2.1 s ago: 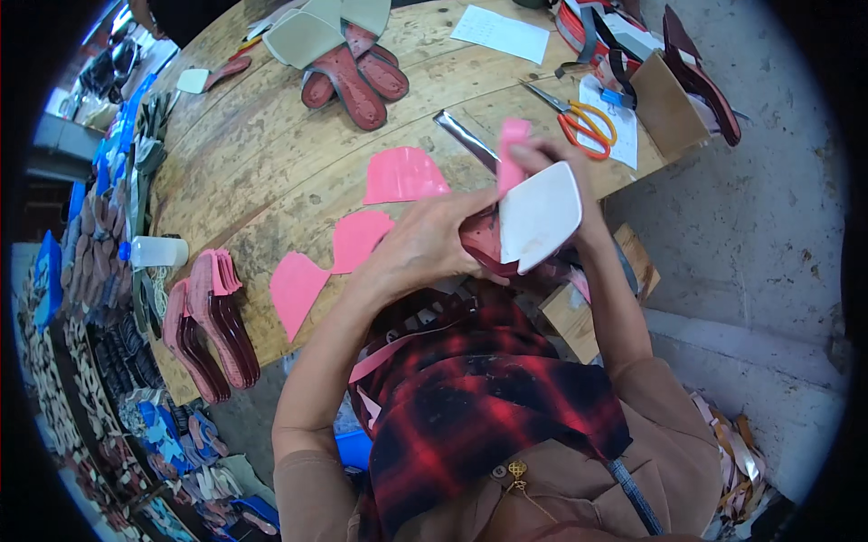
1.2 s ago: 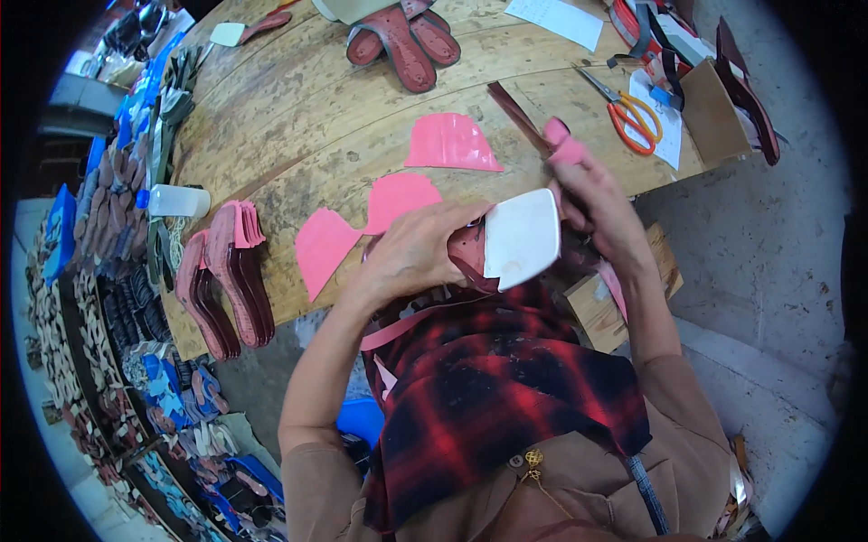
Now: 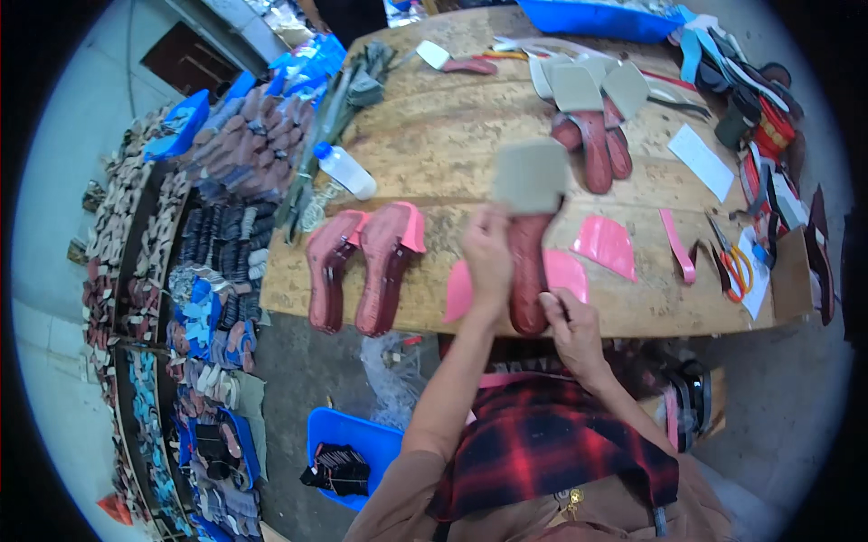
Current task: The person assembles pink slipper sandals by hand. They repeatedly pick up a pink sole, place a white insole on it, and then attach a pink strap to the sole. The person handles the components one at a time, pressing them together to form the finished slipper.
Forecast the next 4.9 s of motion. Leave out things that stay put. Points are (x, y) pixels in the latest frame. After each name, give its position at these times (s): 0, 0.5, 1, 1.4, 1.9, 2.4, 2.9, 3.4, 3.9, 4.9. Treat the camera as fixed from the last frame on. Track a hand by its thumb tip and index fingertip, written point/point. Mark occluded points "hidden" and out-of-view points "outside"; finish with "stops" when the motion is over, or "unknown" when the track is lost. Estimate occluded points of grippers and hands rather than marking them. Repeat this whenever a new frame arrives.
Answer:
maroon sole with white toe pad: (529, 230) (555, 273) (482, 270) (503, 322) (554, 359) (551, 346) (537, 333) (551, 337) (555, 333) (376, 251)
pink bell-shaped toe cover: (563, 275) (563, 275) (563, 275) (556, 275) (543, 276) (562, 262) (570, 308) (556, 288) (574, 293) (403, 230)
short pink and maroon strip: (684, 264) (684, 264) (684, 264) (684, 264) (684, 264) (684, 264) (684, 264) (684, 264) (684, 264) (672, 232)
black thread snips: hidden (598, 257) (577, 289) (562, 310) (556, 292) (600, 254) (604, 282) (609, 316) (611, 318) (669, 226)
left hand: (502, 207)/(507, 210) (544, 248)/(570, 241) (476, 260)/(496, 248) (506, 336)/(512, 318) (548, 383)/(549, 359) (550, 360)/(553, 332) (551, 333)/(547, 311) (544, 350)/(546, 329) (552, 339)/(557, 329) (393, 282)/(366, 264)
right hand: (546, 300)/(545, 299) (576, 248)/(572, 268) (568, 300)/(569, 299) (563, 311)/(565, 293) (552, 303)/(558, 282) (585, 257)/(587, 254) (601, 319)/(614, 302) (595, 293)/(584, 307) (598, 290)/(587, 310) (680, 236)/(684, 232)

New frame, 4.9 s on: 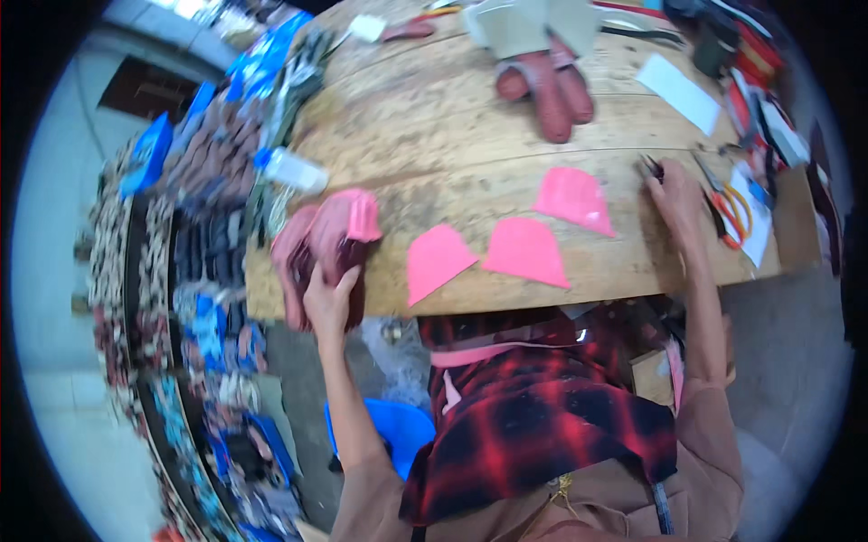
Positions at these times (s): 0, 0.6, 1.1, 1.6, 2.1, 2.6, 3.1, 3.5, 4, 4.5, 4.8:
maroon sole with white toe pad: hidden (534, 66) (532, 235) (533, 275) (580, 226) (552, 302) (600, 309) (577, 328) (574, 332) (571, 339) (579, 340)
short pink and maroon strip: (656, 176) (723, 257) (612, 227) (566, 248) (627, 216) (647, 263) (653, 254) (628, 275) (605, 270) (631, 256) (625, 243)
black thread snips: (652, 169) (754, 279) (642, 226) (598, 248) hidden hidden hidden hidden (640, 258) (675, 266) (667, 259)
left hand: (356, 270)/(329, 257) (530, 30)/(501, 25) (487, 176)/(487, 162) (491, 226)/(497, 217) (547, 184)/(534, 147) (544, 335)/(538, 279) (583, 390)/(576, 340) (569, 382)/(569, 323) (578, 374)/(592, 313) (576, 337)/(583, 324) (571, 330)/(561, 330)
right hand: (666, 179)/(670, 174) (730, 259)/(724, 244) (618, 218)/(611, 214) (570, 234)/(567, 236) (612, 199)/(617, 204) (692, 207)/(689, 200) (625, 283)/(613, 274) (650, 300)/(615, 304) (623, 242)/(600, 252) (661, 255)/(639, 272) (674, 259)/(652, 283)

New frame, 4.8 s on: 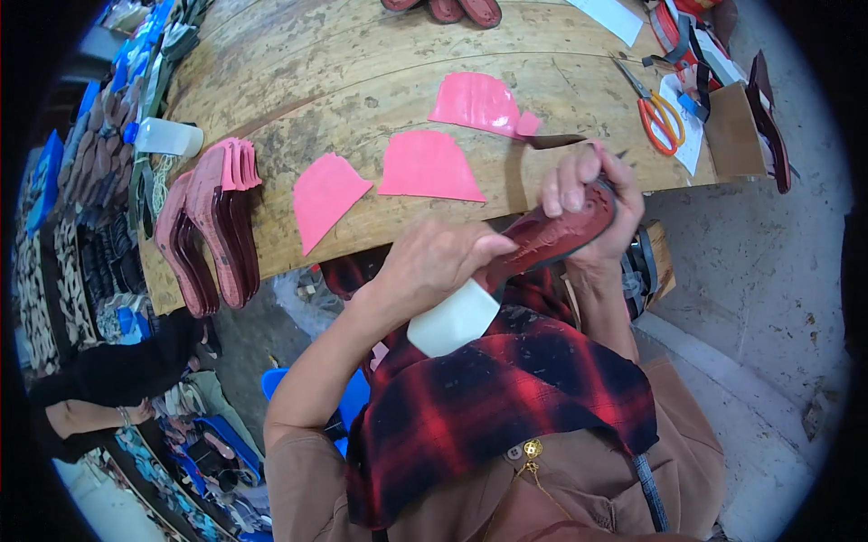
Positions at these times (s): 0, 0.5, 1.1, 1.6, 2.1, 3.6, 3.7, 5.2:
maroon sole with white toe pad: (509, 257) (482, 188) (428, 225) (488, 163) (484, 204) (557, 214) (563, 221) (506, 279)
short pink and maroon strip: (549, 138) (547, 110) (585, 201) (567, 70) (560, 155) hidden hidden (572, 230)
black thread snips: (606, 153) (587, 133) (645, 212) (588, 100) hidden (635, 215) (637, 208) hidden
left hand: (496, 248)/(483, 251) (528, 242)/(497, 131) (487, 254)/(475, 156) (517, 95)/(471, 45) (442, 86)/(447, 74) (561, 302)/(542, 192) (567, 309)/(549, 197) (485, 346)/(507, 250)
right hand: (614, 154)/(591, 180) (560, 92)/(517, 72) (625, 183)/(594, 187) (534, 71)/(519, 55) (532, 180)/(502, 163) (591, 207)/(577, 185) (603, 197)/(586, 185) (573, 246)/(554, 242)

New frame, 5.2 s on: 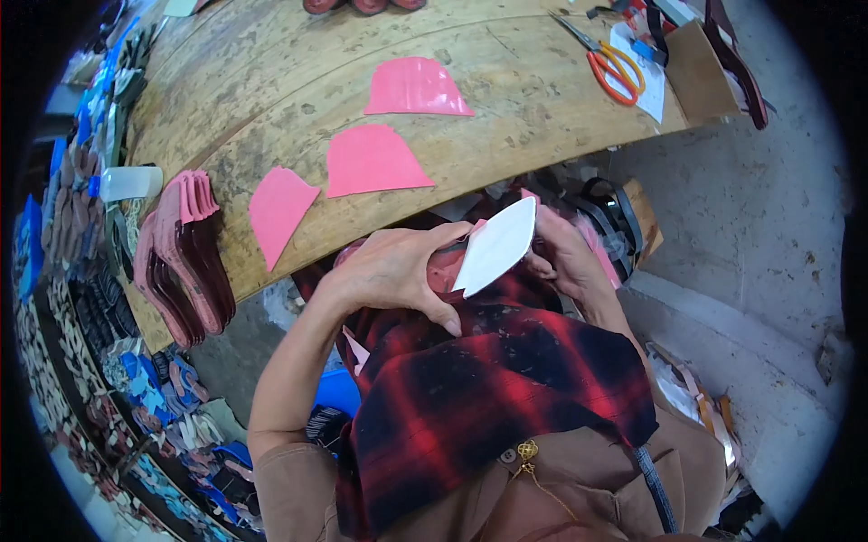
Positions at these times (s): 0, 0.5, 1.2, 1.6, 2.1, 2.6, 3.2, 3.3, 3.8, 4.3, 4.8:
maroon sole with white toe pad: (468, 260) (450, 235) (403, 220) (288, 157) (287, 170) (234, 262) (383, 273) (380, 265) (366, 250) (360, 236) (321, 244)
pink bell-shaped toe cover: (279, 211) (279, 211) (279, 211) (279, 211) (279, 211) (279, 211) (273, 216) (275, 214) (267, 224) (250, 105) (279, 204)
black thread snips: hidden hidden hidden (338, 209) hidden hidden (307, 214) (315, 223) (296, 203) (317, 194) (344, 182)
left hand: (453, 332)/(464, 230) (412, 216)/(439, 236) (347, 212)/(363, 196) (184, 176)/(210, 166) (240, 180)/(272, 154) (161, 357)/(205, 277) (368, 303)/(356, 263) (364, 292)/(354, 253) (355, 281)/(340, 250) (349, 267)/(333, 242) (288, 252)/(298, 221)
right hand: (535, 214)/(515, 213) (451, 171)/(432, 167) (372, 170)/(361, 169) (310, 212)/(328, 216) (311, 187)/(327, 185) (304, 272)/(317, 270) (313, 212)/(289, 213) (317, 214)/(297, 212) (300, 217)/(287, 205) (260, 71)/(262, 74) (348, 126)/(344, 130)

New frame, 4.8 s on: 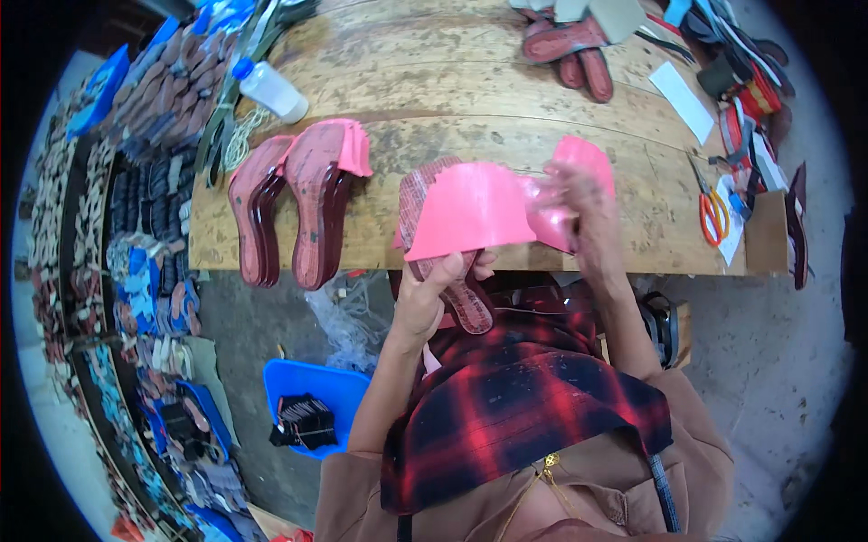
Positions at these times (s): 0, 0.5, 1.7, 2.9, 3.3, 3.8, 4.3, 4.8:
maroon sole with white toe pad: (445, 257) (497, 264) (495, 267) (247, 222) stops
pink bell-shaped toe cover: (468, 210) (512, 207) (494, 215) (276, 158) stops
long pink and maroon strip: hidden hidden hidden (449, 320) (446, 315) (431, 319) (394, 346) (428, 310)
black thread snips: (521, 221) (565, 227) (555, 248) (504, 318) (502, 329) (477, 341) (462, 329) (468, 318)
left hand: (461, 255)/(469, 232) (491, 294)/(490, 269) (495, 283)/(486, 254) (385, 309)/(402, 320) (399, 282)/(406, 279) (401, 300)/(410, 306) (334, 345)/(338, 334) (445, 331)/(450, 312)
right hand: (560, 183)/(544, 181) (549, 191)/(527, 196) (540, 213)/(534, 231) (501, 322)/(499, 308) (507, 335)/(497, 325) (487, 340)/(473, 335) (454, 338)/(460, 326) (454, 303)/(449, 298)

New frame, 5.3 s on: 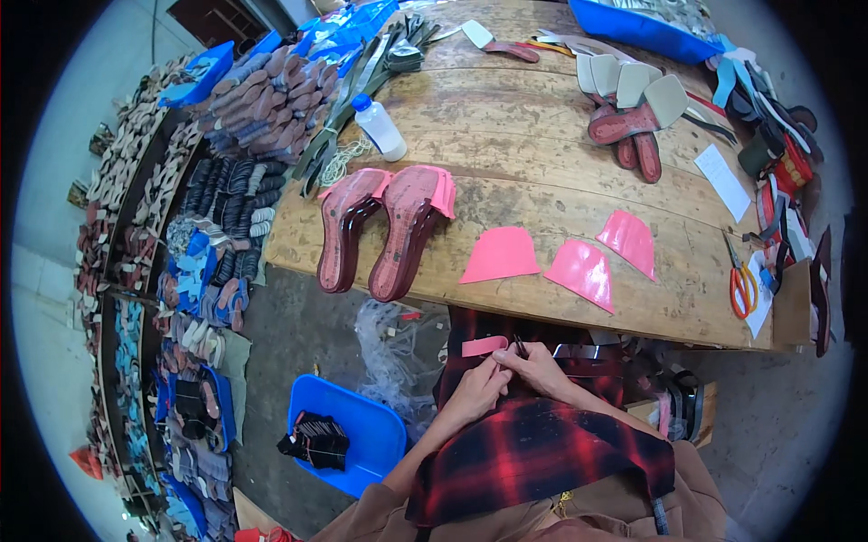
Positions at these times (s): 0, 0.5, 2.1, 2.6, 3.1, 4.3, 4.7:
long pink and maroon strip: (484, 346) (514, 341) (807, 385) (699, 227) (638, 325) (715, 268) (711, 266)
black thread snips: (519, 348) hidden hidden hidden hidden (692, 306) (673, 300)
left hand: (506, 371)/(511, 364) (450, 342)/(457, 341) (847, 289)/(838, 327) (323, 50)/(330, 47) (301, 308)/(291, 284) (600, 315)/(613, 278) (649, 208)/(644, 179)
right hand: (500, 352)/(505, 369) (557, 331)/(557, 330) unknown

